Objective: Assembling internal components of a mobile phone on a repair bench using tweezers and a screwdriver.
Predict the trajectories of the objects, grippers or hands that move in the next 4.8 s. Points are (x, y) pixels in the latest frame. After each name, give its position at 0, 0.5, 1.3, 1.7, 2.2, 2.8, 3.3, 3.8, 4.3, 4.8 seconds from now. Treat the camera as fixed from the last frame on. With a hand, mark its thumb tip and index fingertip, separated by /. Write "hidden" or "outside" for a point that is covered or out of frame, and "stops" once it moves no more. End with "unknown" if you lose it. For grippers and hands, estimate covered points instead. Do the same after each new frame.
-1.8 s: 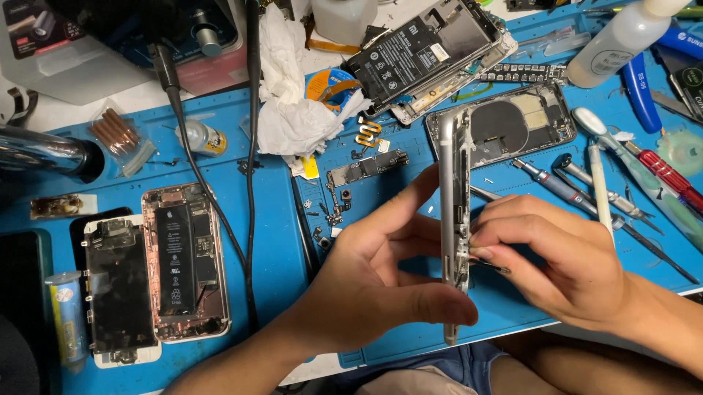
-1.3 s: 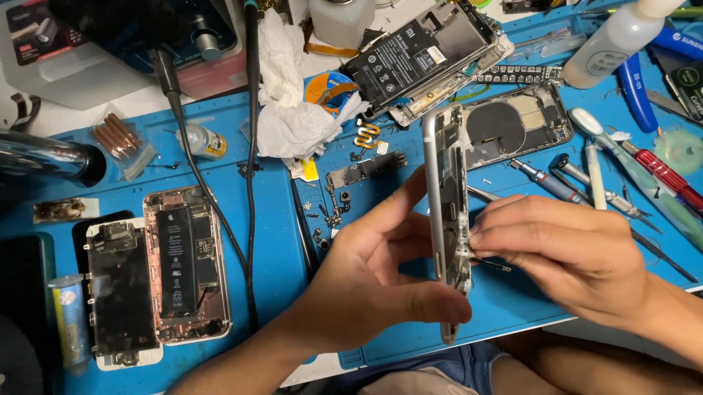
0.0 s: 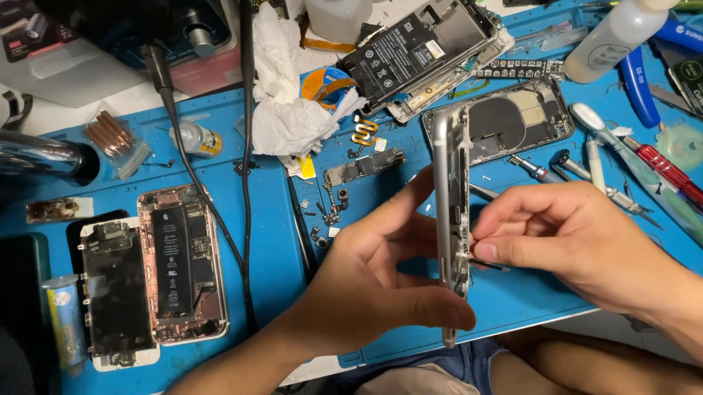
silver phone housing with black charging coil: (451, 225) (459, 229) (458, 232) (456, 230) (455, 233) (460, 240) (464, 244) (462, 243) (454, 234) (452, 226)
left hand: (464, 317)/(448, 168) (468, 323)/(457, 173) (469, 325)/(457, 178) (470, 317)/(455, 172) (465, 326)/(450, 177) (466, 323)/(460, 182) (471, 323)/(470, 185) (471, 321)/(465, 182) (467, 326)/(462, 184) (467, 333)/(453, 181)
right hand: (480, 253)/(474, 240) (473, 259)/(473, 252) (471, 258)/(469, 256) (468, 258)/(466, 257) (480, 272)/(469, 252) (479, 288)/(466, 259) (472, 288)/(465, 268) (472, 283)/(467, 272) (486, 258)/(474, 253) (477, 250)/(477, 256)

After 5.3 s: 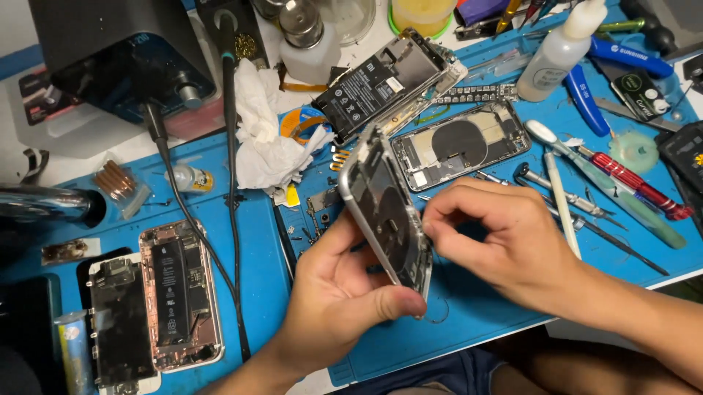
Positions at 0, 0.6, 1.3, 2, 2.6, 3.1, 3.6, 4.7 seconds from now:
silver phone housing with black charging coil: (388, 219) (351, 209) (375, 222) (403, 239) (402, 238) (403, 240) (408, 243) (357, 216)
curved metal tweezers: (433, 204) (433, 204) (433, 204) (433, 204) (433, 204) (433, 204) (433, 204) (485, 205)
left hand: (419, 302)/(399, 206) (389, 287)/(364, 196) (401, 307)/(395, 213) (411, 318)/(419, 217) (416, 320)/(415, 208) (423, 320)/(411, 196) (428, 339)/(415, 207) (393, 294)/(392, 206)
right hand: (431, 227)/(429, 232) (441, 216)/(416, 205) (442, 229)/(426, 218) (436, 265)/(440, 255) (435, 264)/(439, 256) (436, 261)/(439, 258) (435, 272)/(443, 267) (489, 220)/(485, 210)

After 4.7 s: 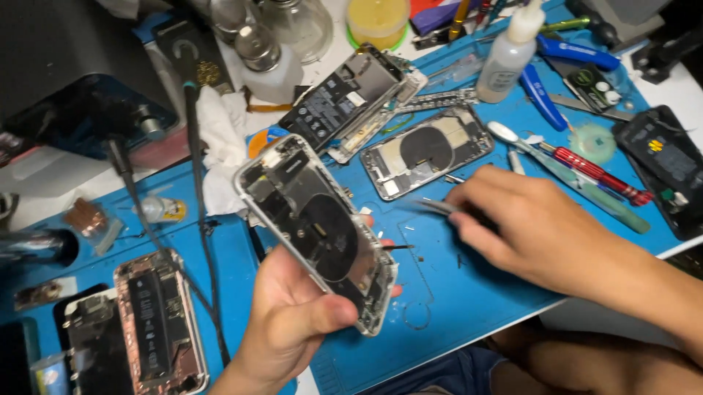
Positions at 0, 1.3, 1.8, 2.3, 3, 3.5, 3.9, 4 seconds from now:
silver phone housing with black charging coil: (319, 233) (362, 250) (362, 248) (373, 252) (347, 240) (337, 245) (328, 243) (339, 246)
curved metal tweezers: (448, 210) (446, 276) (442, 274) (447, 271) (462, 221) (464, 212) stops
left hand: (353, 309)/(357, 218) (369, 344)/(383, 251) (377, 338)/(384, 246) (393, 347)/(393, 247) (372, 333)/(374, 235) (348, 322)/(373, 241) (347, 330)/(372, 241) (350, 330)/(383, 246)
right hand: (457, 222)/(454, 213) (453, 290)/(402, 271) (449, 289)/(400, 267) (453, 284)/(403, 259) (464, 241)/(436, 212) (480, 233)/(486, 215) (472, 236)/(483, 218) (468, 239)/(476, 219)

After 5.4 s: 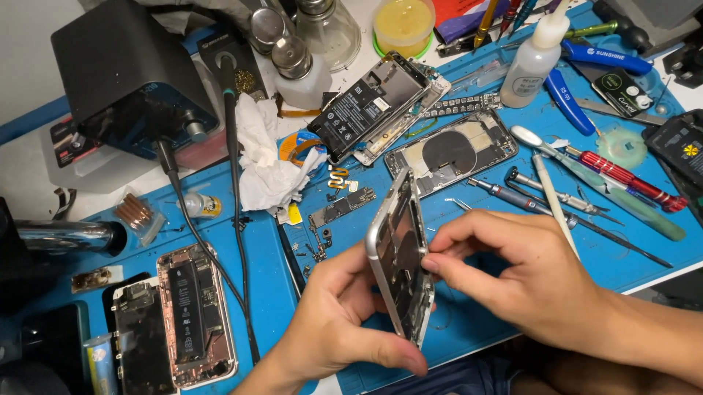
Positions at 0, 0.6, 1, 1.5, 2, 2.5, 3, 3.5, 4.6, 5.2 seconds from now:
silver phone housing with black charging coil: (401, 261) (396, 269) (392, 273) (381, 276) (385, 271) (374, 270) (369, 244) (355, 253) (356, 253) (350, 248)
left hand: (416, 361)/(419, 243) (416, 363)/(415, 253) (415, 371)/(415, 254) (377, 365)/(428, 271) (379, 354)/(431, 273) (355, 346)/(418, 260) (399, 282)/(417, 261) (397, 282)/(402, 266) (396, 282)/(388, 251) (393, 275)/(385, 251)
right hand: (429, 269)/(434, 254) (426, 267)/(432, 255) (425, 270)/(433, 259) (425, 282)/(431, 277) (424, 276)/(434, 274) (425, 283)/(433, 276) (424, 299)/(421, 290) (418, 286)/(406, 274) (409, 300)/(404, 272) (410, 288)/(400, 264)

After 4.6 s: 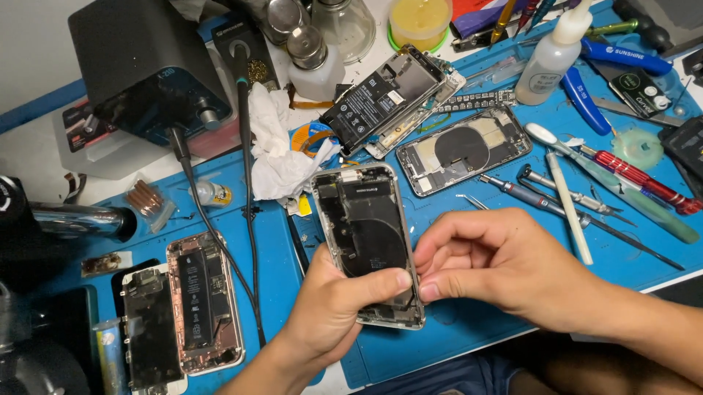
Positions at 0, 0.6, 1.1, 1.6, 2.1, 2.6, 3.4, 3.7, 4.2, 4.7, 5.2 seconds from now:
silver phone housing with black charging coil: (369, 246) (364, 241) (309, 218) (308, 212) (318, 208) (313, 213) (302, 220) (306, 219) (310, 223) (315, 222) (322, 225)
left hand: (409, 276)/(400, 245) (407, 269)/(399, 245) (358, 229)/(363, 216) (258, 216)/(343, 186) (293, 211)/(343, 187) (293, 218)/(337, 174) (260, 207)/(319, 173) (266, 205)/(330, 178) (272, 203)/(328, 175) (277, 197)/(329, 174) (300, 205)/(356, 190)
right hand: (423, 294)/(417, 266) (424, 282)/(414, 258) (549, 165)/(528, 152) (678, 185)/(678, 160) outside outside outside/(684, 289) (691, 239)/(700, 209) (572, 209)/(573, 201) (528, 206)/(526, 189) (540, 208)/(537, 187)

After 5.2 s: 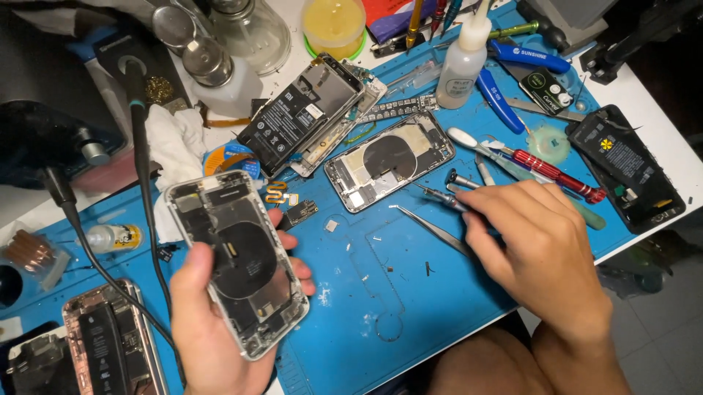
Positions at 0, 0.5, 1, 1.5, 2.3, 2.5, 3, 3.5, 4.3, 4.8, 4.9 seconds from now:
silver phone housing with black charging coil: (238, 262) (269, 268) (268, 267) (281, 269) (253, 261) (255, 259) (264, 258) (289, 264) (319, 276) stops
blue-grey precision screwdriver: (459, 206) (438, 229) (451, 211) (503, 192) (468, 229) (467, 223) (477, 216) (451, 273) (412, 297) stops
left hand: (205, 247)/(278, 215) (291, 272)/(282, 226) (291, 269)/(263, 217) (298, 272)/(295, 225) (279, 260)/(279, 232) (283, 258)/(284, 232) (288, 261)/(291, 234) (313, 270)/(321, 252) (356, 303)/(357, 293) stops
right hand: (464, 217)/(459, 196) (448, 243)/(431, 213) (459, 229)/(444, 197) (524, 210)/(510, 196) (459, 239)/(467, 218) (453, 225)/(462, 210) (463, 224)/(479, 218) (434, 285)/(445, 270) (405, 313)/(407, 301) (406, 314)/(402, 301) (406, 315)/(402, 304)

